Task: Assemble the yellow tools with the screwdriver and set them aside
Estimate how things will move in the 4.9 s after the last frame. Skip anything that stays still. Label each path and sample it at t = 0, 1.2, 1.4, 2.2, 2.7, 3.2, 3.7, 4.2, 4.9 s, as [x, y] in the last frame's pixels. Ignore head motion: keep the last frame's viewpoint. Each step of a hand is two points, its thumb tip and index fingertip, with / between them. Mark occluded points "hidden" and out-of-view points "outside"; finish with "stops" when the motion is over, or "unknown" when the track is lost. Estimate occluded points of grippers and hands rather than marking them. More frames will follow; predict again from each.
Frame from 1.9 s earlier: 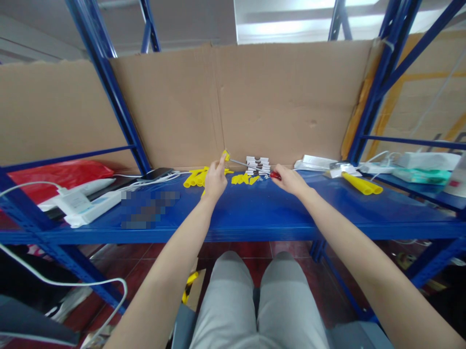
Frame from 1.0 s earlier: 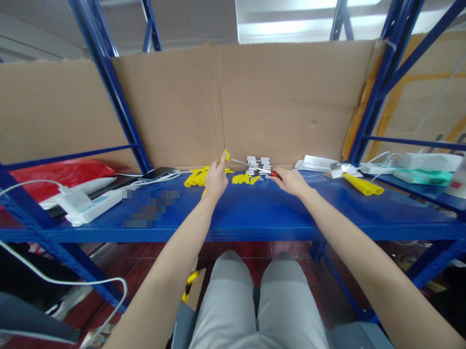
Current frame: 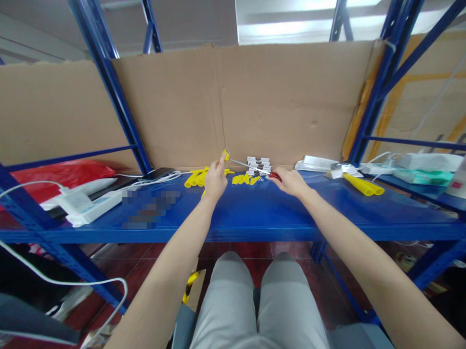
red-handled screwdriver: [265, 172] [266, 171] [266, 171] [266, 171] [266, 172] [266, 172] [265, 172] [269, 175] [274, 184]
right hand: [269, 177]/[270, 175] [271, 176]/[272, 172] [271, 176]/[273, 173] [270, 177]/[272, 174] [272, 177]/[273, 175] [271, 178]/[271, 174] [269, 178]/[270, 176] [277, 178]/[276, 178] [276, 184]/[276, 183]

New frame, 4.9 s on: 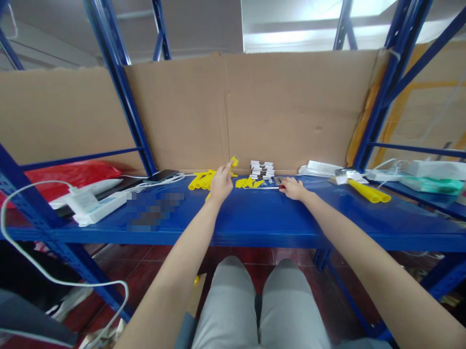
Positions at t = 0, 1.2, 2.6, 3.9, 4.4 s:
yellow T-shaped tool: [223, 177] [230, 186] [237, 191] [247, 196] [247, 195]
left hand: [229, 173]/[232, 160] [239, 183]/[246, 178] [244, 190]/[249, 183] [249, 191]/[247, 184] [239, 185]/[243, 184]
right hand: [280, 188]/[279, 188] [268, 190]/[268, 184] [255, 185]/[253, 186] [263, 187]/[263, 187] [264, 187]/[265, 188]

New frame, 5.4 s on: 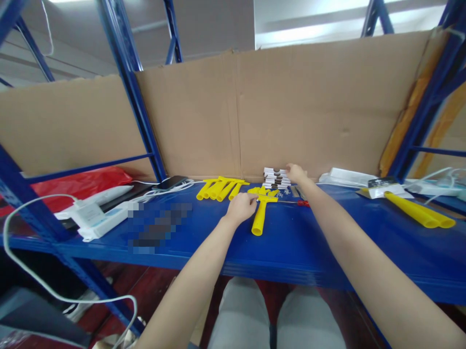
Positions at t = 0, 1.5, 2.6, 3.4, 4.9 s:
black and white card sleeve: [279, 172] [275, 159] [270, 175] [275, 177] [286, 178]
left hand: [254, 199]/[258, 197] [250, 196]/[254, 187] [256, 178]/[254, 176] [261, 184]/[261, 182] [267, 205]/[263, 204]
right hand: [287, 170]/[284, 167] [289, 173]/[283, 162] [286, 189]/[273, 179] [290, 173]/[291, 175] [295, 174]/[297, 183]

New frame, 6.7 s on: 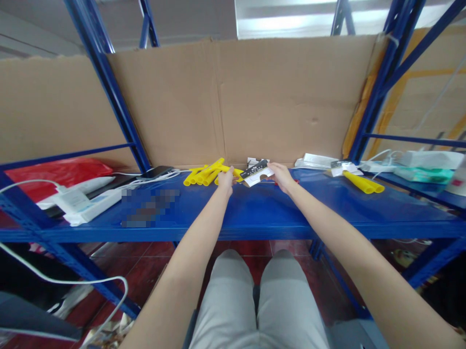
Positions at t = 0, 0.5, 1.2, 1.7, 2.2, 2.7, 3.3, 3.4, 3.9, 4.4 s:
yellow T-shaped tool: [224, 173] [229, 174] [245, 175] [253, 177] [255, 177] [262, 168] [260, 177] [261, 177] [267, 182] [264, 184]
black and white card sleeve: [256, 174] [248, 172] [242, 170] [246, 172] [246, 172] [258, 164] [258, 157] [260, 158] [268, 163] [263, 165]
left hand: [233, 166]/[233, 168] [238, 165]/[239, 167] [237, 166]/[243, 167] [245, 166]/[247, 168] [248, 166]/[248, 168] [250, 177]/[255, 181] [268, 193]/[264, 195] [268, 194]/[263, 196] [269, 198]/[266, 196] [264, 179]/[259, 173]
right hand: [263, 163]/[265, 167] [258, 161]/[257, 167] [254, 158]/[255, 166] [249, 162]/[255, 166] [251, 161]/[259, 165] [264, 155]/[270, 159] [267, 153]/[268, 157] [269, 153]/[271, 157] [278, 162]/[282, 158] [276, 165]/[274, 162]

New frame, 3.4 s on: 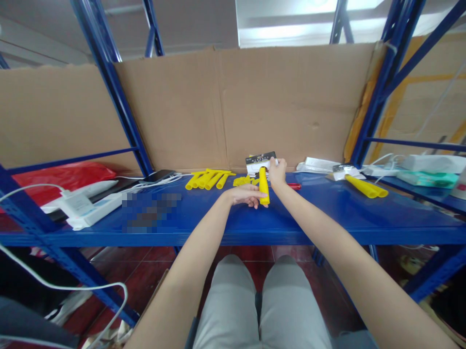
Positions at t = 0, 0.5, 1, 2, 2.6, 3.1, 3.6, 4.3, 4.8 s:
yellow T-shaped tool: [263, 181] [269, 186] [266, 188] [256, 191] [257, 190] [260, 190] [265, 185] [362, 173] [346, 184]
black and white card sleeve: [261, 162] [269, 167] [265, 169] [252, 170] [252, 170] [250, 168] [258, 161] [356, 147] [337, 170]
left hand: [271, 198]/[265, 201] [272, 202]/[268, 201] [266, 183]/[261, 177] [254, 182]/[248, 168] [251, 187]/[248, 169] [249, 185]/[247, 165] [252, 184]/[247, 160] [257, 184]/[249, 163] [258, 187]/[251, 165]
right hand: [270, 157]/[272, 161] [280, 165]/[284, 162] [277, 169]/[276, 166] [262, 169]/[263, 166] [251, 184]/[245, 175] [250, 184]/[243, 175] [256, 177]/[251, 173] [350, 162]/[346, 158] [334, 178]/[334, 173]

